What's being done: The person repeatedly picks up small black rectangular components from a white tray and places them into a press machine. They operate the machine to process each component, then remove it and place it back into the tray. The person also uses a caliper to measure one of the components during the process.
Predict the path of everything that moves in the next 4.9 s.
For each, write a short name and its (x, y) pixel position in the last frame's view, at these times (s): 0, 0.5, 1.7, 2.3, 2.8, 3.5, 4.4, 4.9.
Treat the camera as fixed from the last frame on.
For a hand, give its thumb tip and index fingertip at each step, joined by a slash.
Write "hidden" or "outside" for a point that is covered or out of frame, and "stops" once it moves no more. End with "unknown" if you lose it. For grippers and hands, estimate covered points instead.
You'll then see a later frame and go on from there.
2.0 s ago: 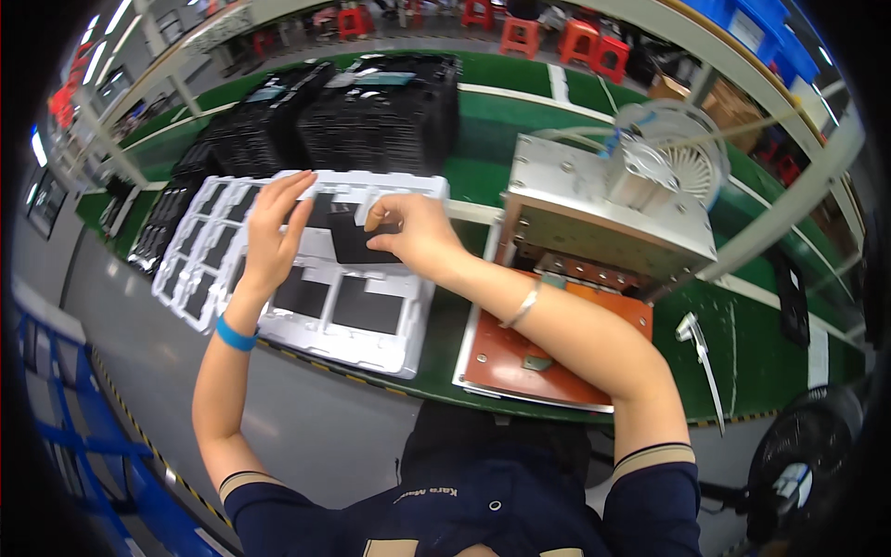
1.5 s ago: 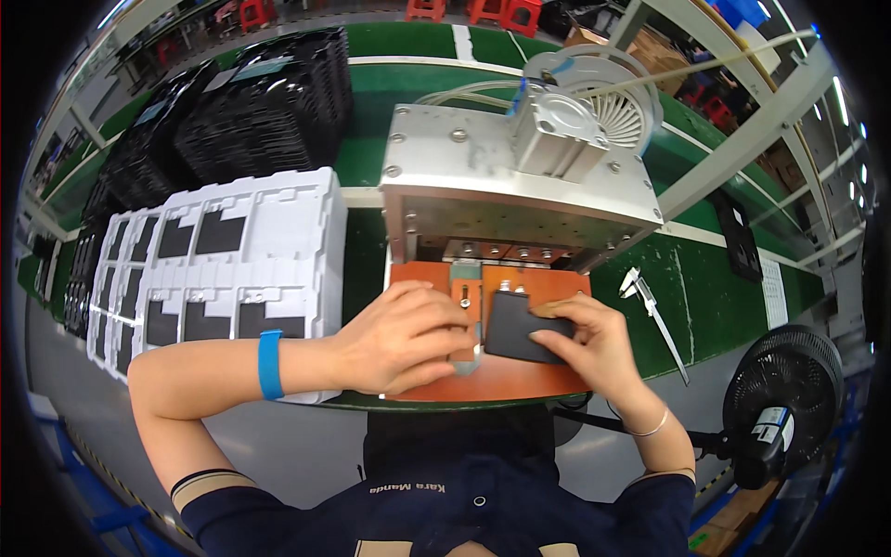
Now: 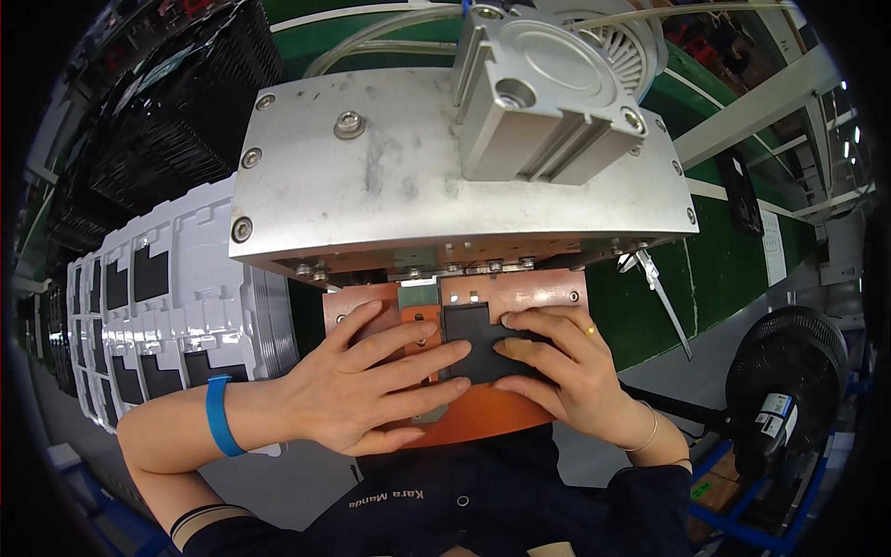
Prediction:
black L-shaped component: (483, 348) (479, 322) (512, 342) (536, 361) (323, 439) (204, 243) (204, 251) (205, 256)
black L-shaped component: (150, 274) (150, 274) (150, 274) (150, 274) (150, 274) (150, 274) (163, 257) (286, 389)
black L-shaped component: (160, 380) (160, 380) (160, 380) (160, 380) (160, 380) (160, 380) (186, 389) (204, 331)
left hand: (416, 431)/(455, 387) (429, 437)/(456, 372) (422, 401)/(446, 355) (530, 338)/(510, 357) (284, 417)/(304, 431) (183, 232)/(183, 261) (194, 347)/(181, 353) (225, 282)/(203, 289)
right hand: (502, 386)/(507, 349) (499, 364)/(505, 327) (524, 359)/(541, 324) (574, 328)/(581, 300) (558, 324)/(560, 303) (516, 356)/(513, 352) (173, 277)/(180, 233) (299, 363)/(272, 333)

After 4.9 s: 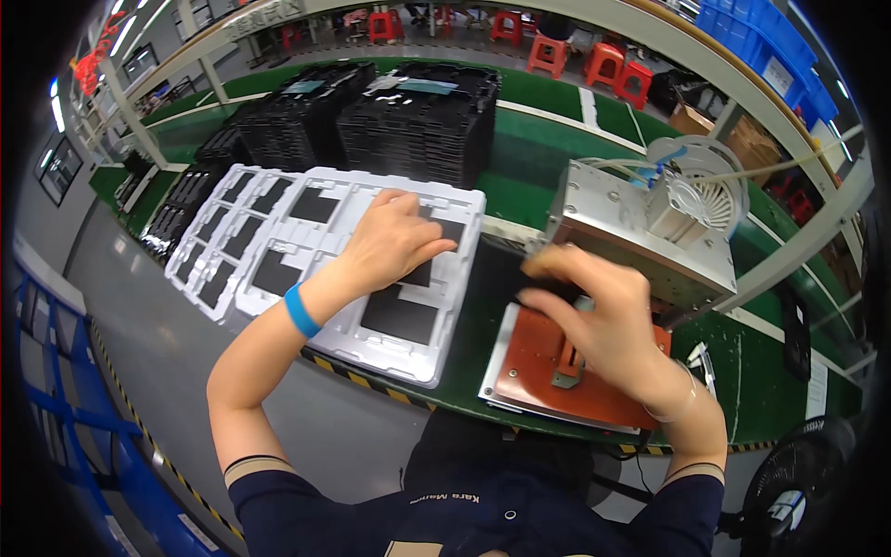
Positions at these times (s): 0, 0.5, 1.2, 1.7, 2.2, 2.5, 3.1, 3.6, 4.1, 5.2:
black L-shaped component: (548, 288) (605, 371) (597, 372) (596, 374) (595, 374) (597, 374) (603, 341) (603, 350) (604, 364) (604, 367)
black L-shaped component: (414, 270) (436, 254) stops
left hand: (442, 250)/(418, 247) (553, 382)/(562, 366) (538, 405)/(561, 394) (538, 402)/(551, 394) (539, 399)/(548, 393) (540, 406)/(561, 387) (553, 419)/(580, 372) (551, 426)/(579, 378) stops
right hand: (528, 297)/(533, 268) (608, 371)/(615, 357) (606, 365)/(606, 339) (609, 365)/(608, 340) (604, 372)/(602, 341) (598, 411)/(612, 379) (605, 377)/(619, 355) (605, 383)/(619, 364) (599, 392)/(619, 371) (603, 387)/(620, 372)

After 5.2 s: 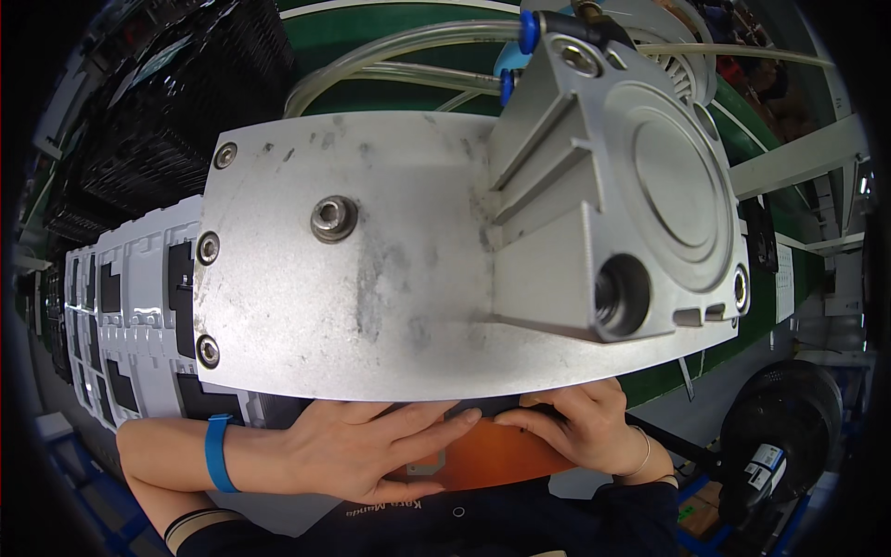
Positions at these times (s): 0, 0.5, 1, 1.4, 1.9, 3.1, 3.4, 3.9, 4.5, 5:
black L-shaped component: (494, 404) (497, 406) (489, 384) (499, 402) (563, 398) (488, 465) (516, 465) (515, 471) stops
silver digital caliper: (685, 373) (685, 373) (685, 373) (685, 373) (685, 373) (662, 307) (656, 370) (626, 426) (623, 428) (615, 443)
left hand: (434, 489)/(467, 423) (434, 489)/(466, 423) (439, 480)/(463, 416) (429, 461)/(462, 404) (431, 464)/(457, 430) (497, 453)/(497, 421) (521, 458)/(516, 432) stops
right hand: (502, 419)/(524, 400) (502, 420)/(523, 402) (502, 416)/(526, 398) (511, 411)/(529, 382) (573, 373)/(598, 351) (665, 323)/(678, 304) (649, 400)/(675, 363) (615, 434)/(645, 411) (616, 432)/(646, 411) (609, 446)/(636, 423)

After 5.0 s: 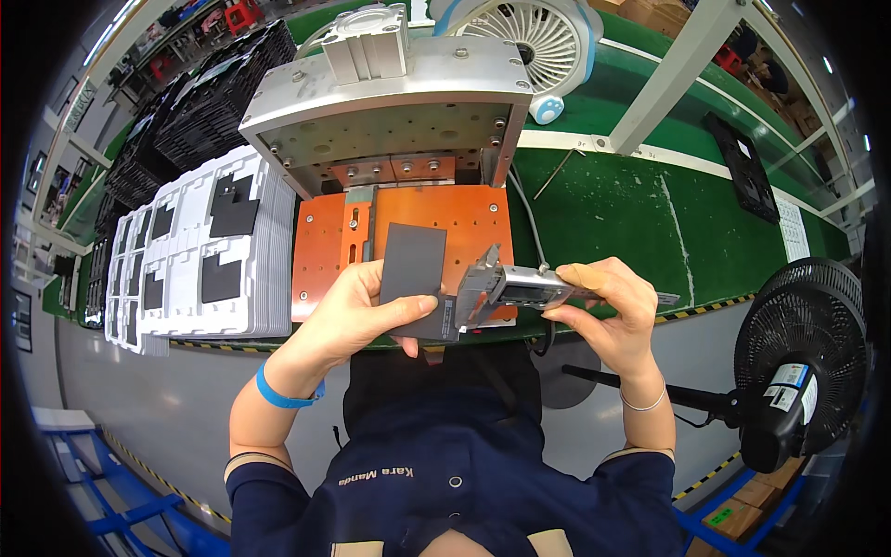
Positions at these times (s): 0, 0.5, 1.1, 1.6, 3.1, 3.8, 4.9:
black L-shaped component: (416, 281) (404, 287) (198, 202) (201, 209) (192, 211) stops
black L-shaped component: (232, 216) (232, 216) (232, 216) (232, 216) (444, 263) (429, 277) (423, 246)
silver digital caliper: (537, 288) (552, 277) (634, 220) (609, 234) (594, 207) stops
left hand: (433, 298)/(440, 289) (417, 302)/(426, 292) (181, 218)/(188, 193) (206, 231)/(211, 201) (431, 293)/(450, 239) (396, 332)/(414, 274) (367, 352)/(409, 276)
right hand: (545, 311)/(558, 269) (563, 301)/(582, 258) (633, 229)/(645, 216) (607, 236)/(617, 212) (461, 302)/(473, 246) (429, 256)/(410, 221) (436, 274)/(437, 238)

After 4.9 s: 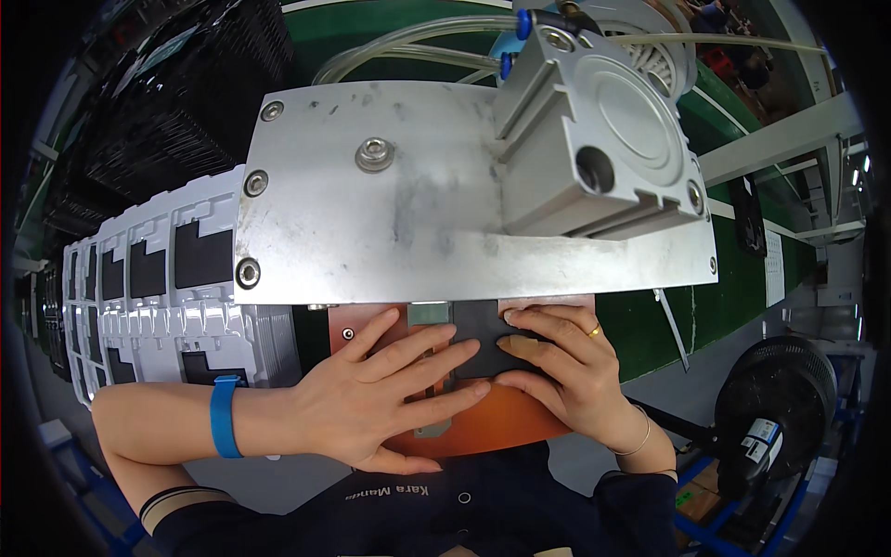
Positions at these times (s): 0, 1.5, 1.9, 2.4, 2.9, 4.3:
black L-shaped component: (486, 343) (557, 343) (485, 409) (167, 371) (160, 379) (160, 379)
black L-shaped component: (210, 372) (210, 372) (210, 372) (210, 372) (221, 371) (491, 389)
black L-shaped component: (121, 368) (121, 368) (121, 368) (121, 368) (128, 370) (153, 313)
left hand: (438, 471)/(479, 391) (437, 425)/(450, 398) (464, 432)/(457, 420) (147, 367)/(138, 344) (140, 362)/(129, 362) (142, 258)/(140, 285)
right hand: (504, 379)/(510, 344) (565, 355)/(585, 322) (513, 418)/(536, 389) (358, 442)/(330, 422) (256, 389)/(247, 347) (498, 360)/(494, 346)

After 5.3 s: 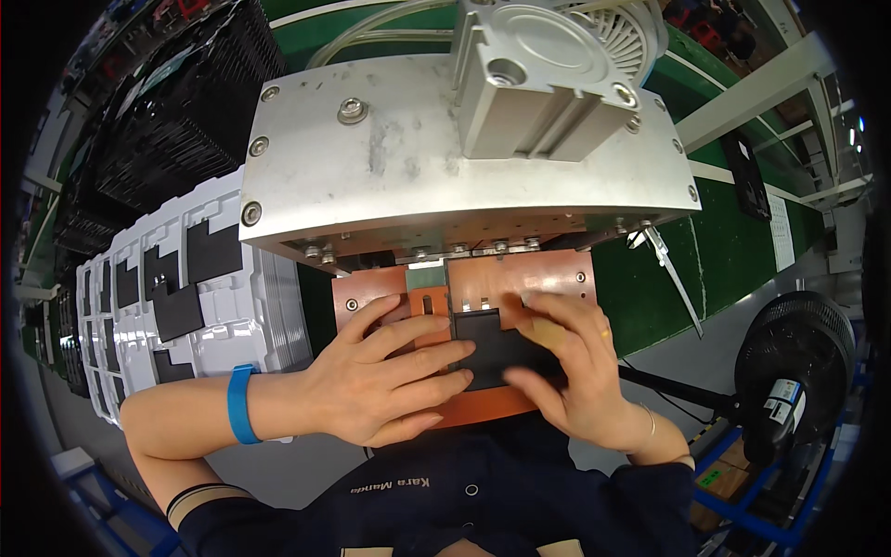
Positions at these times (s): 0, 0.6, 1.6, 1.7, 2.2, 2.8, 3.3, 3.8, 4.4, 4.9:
black L-shaped component: (489, 350) (487, 310) (486, 300) (488, 304) (557, 308) (462, 376) (120, 366) (139, 381) stops
black L-shaped component: (177, 309) (177, 309) (177, 309) (177, 309) (177, 309) (177, 309) (177, 309) (176, 307) (177, 330) (514, 330)
left hand: (428, 416)/(455, 380) (452, 425)/(470, 355) (439, 405)/(465, 350) (438, 401)/(464, 346) (455, 394)/(473, 359) (424, 398)/(409, 407) (103, 390)/(112, 375) (137, 371)/(124, 364) (170, 374)/(154, 347) (435, 376)/(457, 346)
right hand: (510, 366)/(514, 323) (506, 344)/(510, 307) (504, 336)/(511, 304) (507, 336)/(513, 303) (573, 316)/(599, 290) (561, 307)/(560, 276) (533, 307)/(533, 284) (205, 316)/(184, 288) (211, 316)/(189, 303) (534, 328)/(531, 303)

